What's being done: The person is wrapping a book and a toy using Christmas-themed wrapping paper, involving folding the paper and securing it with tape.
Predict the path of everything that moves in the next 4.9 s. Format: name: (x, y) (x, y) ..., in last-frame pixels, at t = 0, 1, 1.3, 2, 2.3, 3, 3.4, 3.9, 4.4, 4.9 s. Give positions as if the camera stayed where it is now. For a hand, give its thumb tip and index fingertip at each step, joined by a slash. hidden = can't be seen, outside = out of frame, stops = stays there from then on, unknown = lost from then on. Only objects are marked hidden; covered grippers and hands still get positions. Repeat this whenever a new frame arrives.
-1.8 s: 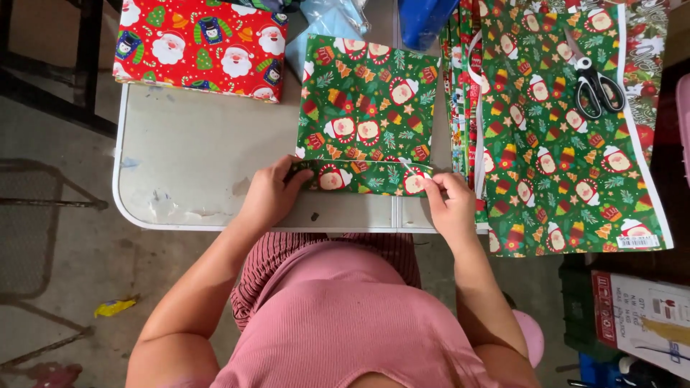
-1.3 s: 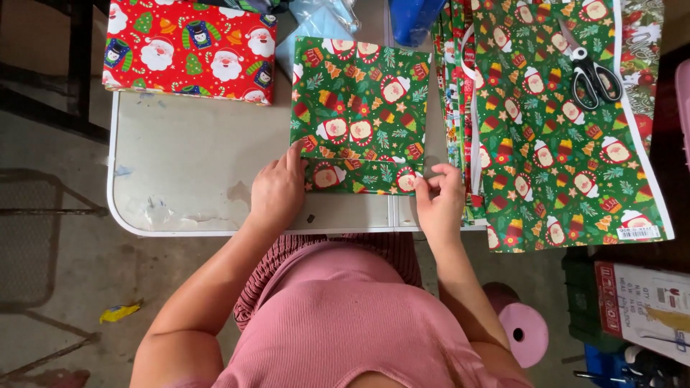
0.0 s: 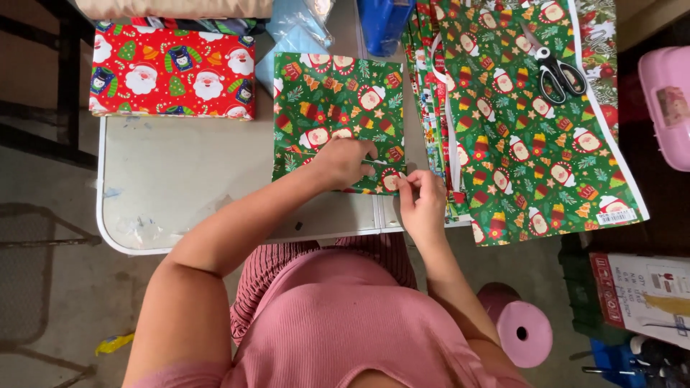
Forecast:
left hand: (371, 173)/(372, 159) (369, 170)/(381, 166) (369, 169)/(384, 167) (391, 191)/(385, 176) (391, 196)/(384, 172) (327, 198)/(328, 163) (304, 194)/(303, 163) (294, 194)/(291, 160) (274, 188)/(276, 158) (328, 257)/(297, 179)
right hand: (400, 180)/(409, 182) (398, 185)/(398, 176) (396, 182)/(396, 176) (396, 195)/(397, 168) (396, 196)/(396, 166) (400, 194)/(399, 168) (398, 193)/(396, 168) (336, 190)/(328, 167) (336, 189)/(330, 175) (334, 192)/(329, 163)

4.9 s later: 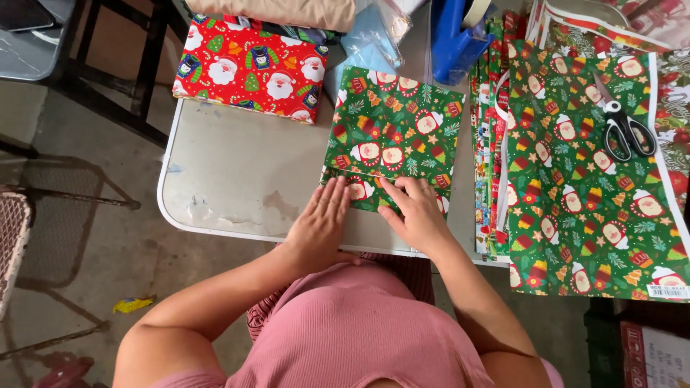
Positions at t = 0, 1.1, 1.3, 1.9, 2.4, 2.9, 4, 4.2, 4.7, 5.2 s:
folded green Christmas wrapping paper: (392, 144) (392, 152) (393, 152) (386, 158) stops
left hand: (362, 271)/(348, 189) (376, 225)/(395, 185) (392, 210)/(400, 201) (411, 277)/(426, 236) (421, 281)/(422, 242) (407, 269)/(402, 242) (420, 248)/(421, 214) (423, 242)/(428, 210) (425, 223)/(424, 201) (410, 251)/(419, 215)
right hand: (380, 208)/(380, 180) (442, 224)/(461, 201) (444, 224)/(458, 208) (443, 234)/(445, 229) (441, 234)/(439, 229) (427, 234)/(432, 223) (430, 221)/(424, 204) (431, 222)/(424, 208) (432, 228)/(423, 212) (421, 223)/(425, 215)

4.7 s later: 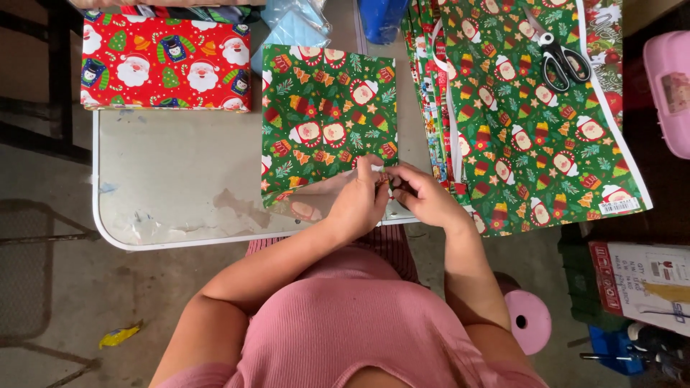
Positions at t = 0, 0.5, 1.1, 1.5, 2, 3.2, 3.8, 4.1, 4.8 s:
left hand: (384, 188)/(379, 166) (376, 219)/(377, 181) (370, 234)/(374, 215) (369, 233)/(372, 217) (369, 220)/(375, 203) (382, 197)/(374, 165) (382, 193)/(373, 186) (384, 198)/(378, 180) (368, 226)/(354, 176)
right hand: (392, 192)/(380, 177) (381, 189)/(384, 180) (376, 187)/(379, 171) (371, 190)/(374, 174) (370, 189)/(375, 172) (371, 179)/(388, 143) (394, 196)/(398, 158) (396, 197)/(403, 163) (391, 190)/(396, 161)

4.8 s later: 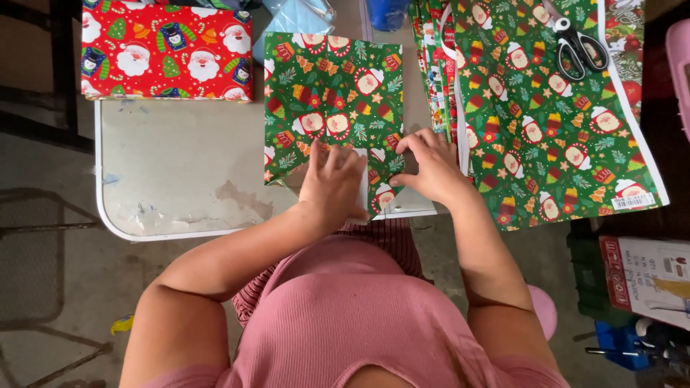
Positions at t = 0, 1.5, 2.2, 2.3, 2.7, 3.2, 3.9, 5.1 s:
folded green Christmas wrapping paper: (334, 123) (326, 125) (326, 124) (326, 124) (322, 127) stops
left hand: (371, 220)/(358, 169) (250, 180)/(260, 174) (254, 191)/(256, 174) (262, 194)/(258, 173) (281, 207)/(265, 173) (301, 232)/(295, 200) (298, 235)/(292, 209) (295, 236)/(291, 211)
right hand: (395, 184)/(401, 154) (314, 183)/(309, 188) (312, 185)/(307, 188) (313, 186)/(301, 186) (315, 190)/(294, 172) (315, 189)/(275, 170) (318, 187)/(284, 171) (317, 187)/(280, 179)

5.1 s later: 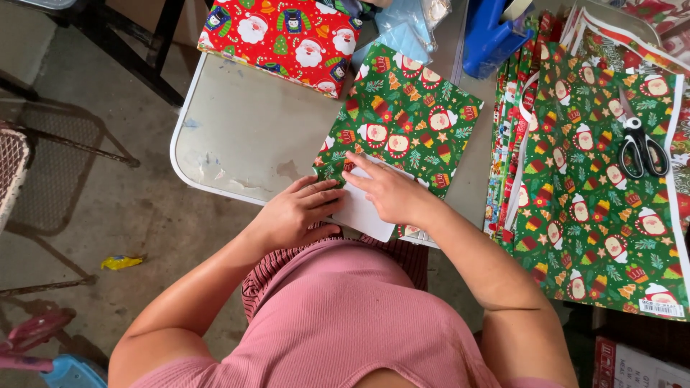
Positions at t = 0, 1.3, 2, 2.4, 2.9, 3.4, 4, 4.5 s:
left hand: (340, 230)/(343, 206) (348, 204)/(344, 164) (316, 172)/(317, 165) (328, 186)/(323, 163) (334, 214)/(324, 163) (337, 199)/(341, 155) (342, 185)/(345, 162) (363, 174)/(366, 166)
right hand: (368, 193)/(339, 174) (369, 194)/(342, 178) (374, 193)/(346, 176) (379, 201)/(347, 182) (371, 196)/(366, 148) (410, 213)/(421, 183) (412, 207)/(420, 189) (439, 219)/(451, 190)

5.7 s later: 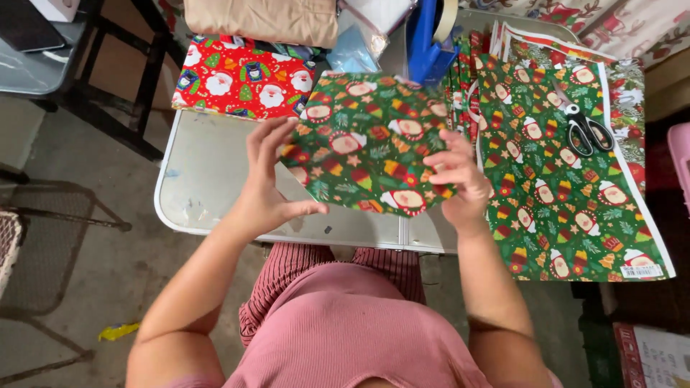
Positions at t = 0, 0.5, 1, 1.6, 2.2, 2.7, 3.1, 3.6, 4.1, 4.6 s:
folded green Christmas wrapping paper: (369, 143) (368, 154) (357, 158) (362, 160) (364, 156) (365, 161) (365, 159) (367, 149) stops
left hand: (331, 211)/(292, 120) (317, 186)/(302, 145) (308, 220)/(320, 202) (348, 217)/(348, 210) (334, 186)/(330, 194) (338, 203)/(336, 204) (338, 236)/(333, 218) (339, 215)/(333, 216) (340, 210)/(323, 212) (340, 213)/(320, 214)
right hand: (423, 184)/(426, 184) (435, 196)/(434, 187) (400, 218)/(400, 219) (397, 234)/(386, 215) (408, 213)/(399, 209) (407, 225)/(400, 225) (399, 226)/(399, 226) (402, 213)/(408, 218) (397, 210)/(407, 216) (396, 213)/(409, 219)

